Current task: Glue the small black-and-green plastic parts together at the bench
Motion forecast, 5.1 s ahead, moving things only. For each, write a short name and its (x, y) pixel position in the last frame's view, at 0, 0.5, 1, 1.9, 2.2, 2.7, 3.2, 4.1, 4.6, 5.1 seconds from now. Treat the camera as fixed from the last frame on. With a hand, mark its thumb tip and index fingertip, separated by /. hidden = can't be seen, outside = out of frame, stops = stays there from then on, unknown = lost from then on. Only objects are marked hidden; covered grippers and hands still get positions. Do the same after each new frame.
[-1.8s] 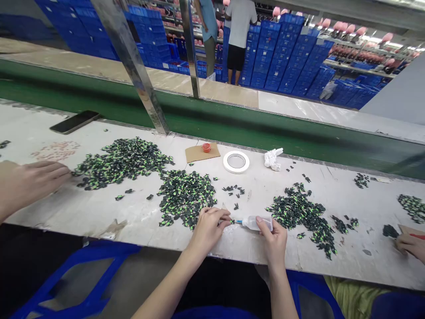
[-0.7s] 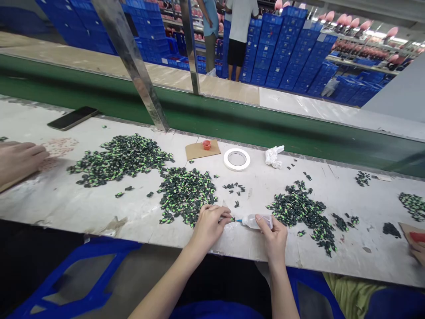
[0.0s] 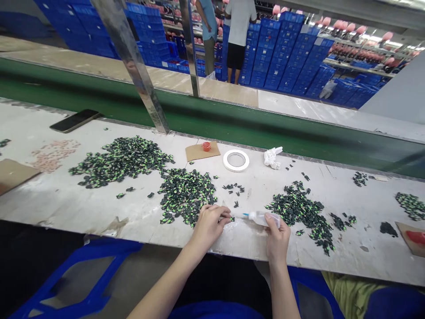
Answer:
clear glue bottle with blue nozzle: (262, 218) (263, 201) (259, 198) (259, 198) (259, 198) (259, 198) (259, 198) (268, 205) (257, 216) (254, 215)
small black-and-green plastic part: (232, 219) (232, 220) (234, 220) (236, 221) (239, 225) (244, 233) (259, 228) hidden hidden hidden
left hand: (228, 219)/(232, 217) (234, 207)/(235, 207) (233, 214)/(238, 216) (229, 221)/(234, 219) (235, 228)/(237, 225) (240, 235)/(244, 232) (244, 233)/(247, 221) (226, 214)/(231, 222) (228, 218)/(230, 218) (228, 218)/(229, 219)
right hand: (266, 214)/(265, 222) (251, 200)/(264, 195) (242, 216)/(245, 211) (238, 223)/(236, 223) (241, 229)/(239, 230) (245, 237)/(248, 225) (263, 231)/(262, 229) (264, 210)/(270, 208) (260, 210)/(258, 220) (256, 210)/(255, 219)

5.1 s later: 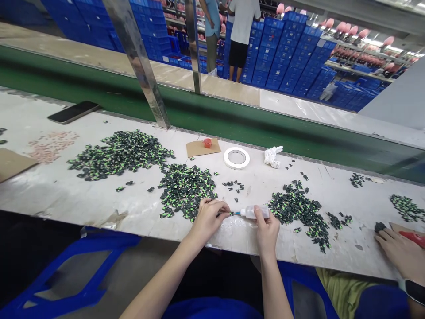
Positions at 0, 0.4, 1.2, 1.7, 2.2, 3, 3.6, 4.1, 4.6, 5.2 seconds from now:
clear glue bottle with blue nozzle: (254, 212) (253, 212) (255, 212) (264, 201) (259, 196) stops
small black-and-green plastic part: (232, 214) (232, 213) (232, 214) (230, 213) (232, 214) (235, 216) (241, 221) (242, 228) (241, 229) hidden
left hand: (227, 214)/(229, 215) (227, 213)/(229, 214) (228, 214)/(229, 215) (232, 199)/(236, 200) (235, 208)/(240, 213) (229, 213)/(236, 216) (238, 225)/(241, 223) (240, 231)/(244, 229) (239, 232)/(244, 229) (209, 211)/(224, 217)
right hand: (256, 207)/(255, 216) (255, 207)/(254, 216) (259, 207)/(257, 213) (253, 199)/(268, 195) (247, 213)/(246, 209) (239, 217)/(237, 216) (244, 227)/(244, 223) (243, 232)/(248, 232) (244, 234)/(246, 231) (270, 205)/(278, 199)

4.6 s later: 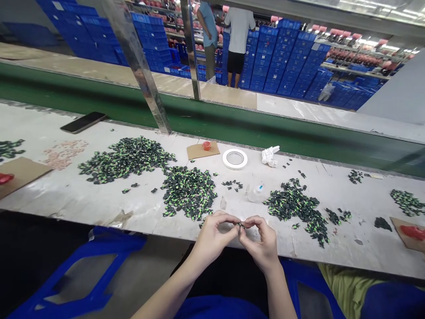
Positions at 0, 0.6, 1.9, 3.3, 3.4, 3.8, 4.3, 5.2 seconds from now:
clear glue bottle with blue nozzle: (256, 192) (256, 192) (255, 211) (253, 210) (253, 210) (264, 210) (263, 194) (259, 192)
tiny black plastic piece: hidden hidden hidden hidden hidden hidden (229, 183) (242, 198)
left hand: (238, 227)/(242, 224) (209, 209)/(224, 214) (227, 212)/(232, 209) (228, 211)/(231, 209) (228, 211)/(231, 209) (228, 213)/(232, 209) (229, 186)/(233, 184) (237, 196)/(242, 197)
right hand: (242, 229)/(244, 225) (267, 201)/(275, 195) (257, 204)/(257, 215) (255, 204)/(257, 217) (255, 204)/(256, 217) (265, 205)/(262, 210) (253, 193)/(266, 189) (244, 201)/(241, 199)

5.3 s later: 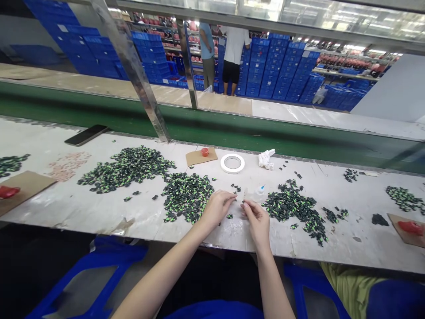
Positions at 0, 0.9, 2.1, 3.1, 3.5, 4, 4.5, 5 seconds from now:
clear glue bottle with blue nozzle: (256, 194) (256, 194) (256, 194) (256, 194) (258, 193) (261, 209) (250, 212) (248, 212)
small black-and-green plastic part: hidden hidden hidden hidden hidden (221, 206) (228, 214) (228, 214)
tiny black plastic piece: (243, 202) (235, 212) (238, 220) hidden hidden hidden hidden hidden
left hand: (233, 199)/(238, 199) (228, 214)/(233, 213) (235, 222)/(240, 221) (214, 203)/(222, 200) (220, 200)/(220, 203) (217, 210)/(223, 209) (223, 213)/(227, 211) (224, 213)/(227, 211)
right hand: (244, 205)/(242, 202) (237, 216)/(235, 213) (238, 224)/(241, 209) (273, 209)/(277, 207) (254, 194)/(261, 193) (257, 210)/(260, 209) (251, 207)/(249, 216) (247, 207)/(246, 215)

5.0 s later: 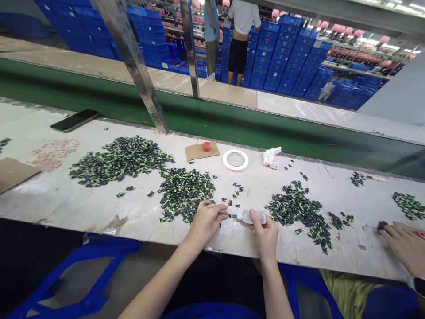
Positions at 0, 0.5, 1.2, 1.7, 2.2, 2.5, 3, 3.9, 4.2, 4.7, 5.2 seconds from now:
clear glue bottle with blue nozzle: (252, 217) (252, 217) (253, 218) (265, 205) (261, 202) stops
small black-and-green plastic part: (230, 215) (230, 216) (229, 215) (225, 207) (225, 208) (228, 210) (232, 212) (237, 223) (239, 226) (238, 228) (240, 232)
left hand: (225, 214)/(229, 212) (225, 214)/(228, 212) (224, 214)/(229, 213) (220, 204)/(226, 204) (224, 202)/(228, 204) (231, 210)/(236, 210) (224, 209)/(230, 211) (235, 225)/(237, 213) (238, 229)/(239, 218) (232, 225)/(238, 225) (232, 227)/(241, 230)
right hand: (251, 211)/(249, 219) (251, 211)/(249, 220) (252, 210)/(250, 220) (257, 206)/(268, 205) (251, 205)/(277, 194) (238, 213)/(236, 211) (234, 214)/(232, 213) (239, 226)/(240, 217) (239, 230)/(240, 222) (240, 230)/(243, 219) (239, 235)/(243, 222)

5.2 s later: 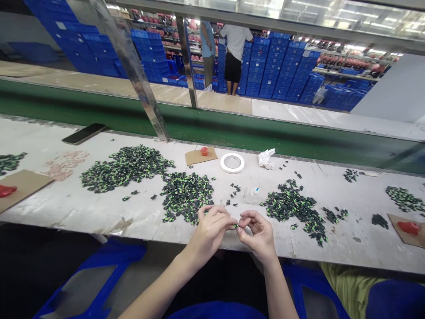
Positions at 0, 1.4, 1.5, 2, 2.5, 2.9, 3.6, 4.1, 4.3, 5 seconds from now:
clear glue bottle with blue nozzle: (252, 195) (257, 212) (259, 212) (251, 214) (250, 213) (250, 214) (260, 209) (254, 195) stops
left hand: (229, 221)/(238, 224) (228, 213)/(229, 218) (228, 215)/(229, 220) (227, 217)/(230, 215) (227, 218)/(229, 216) (227, 217)/(229, 216) (227, 218)/(229, 216) (225, 203)/(228, 206) (223, 204)/(227, 208) (227, 219)/(231, 218)
right hand: (235, 228)/(239, 217) (256, 212)/(256, 212) (259, 210)/(258, 215) (251, 210)/(252, 217) (250, 210)/(252, 217) (250, 210)/(251, 217) (257, 207)/(259, 210) (244, 196)/(262, 187) (244, 206)/(259, 196) (238, 215)/(242, 215)

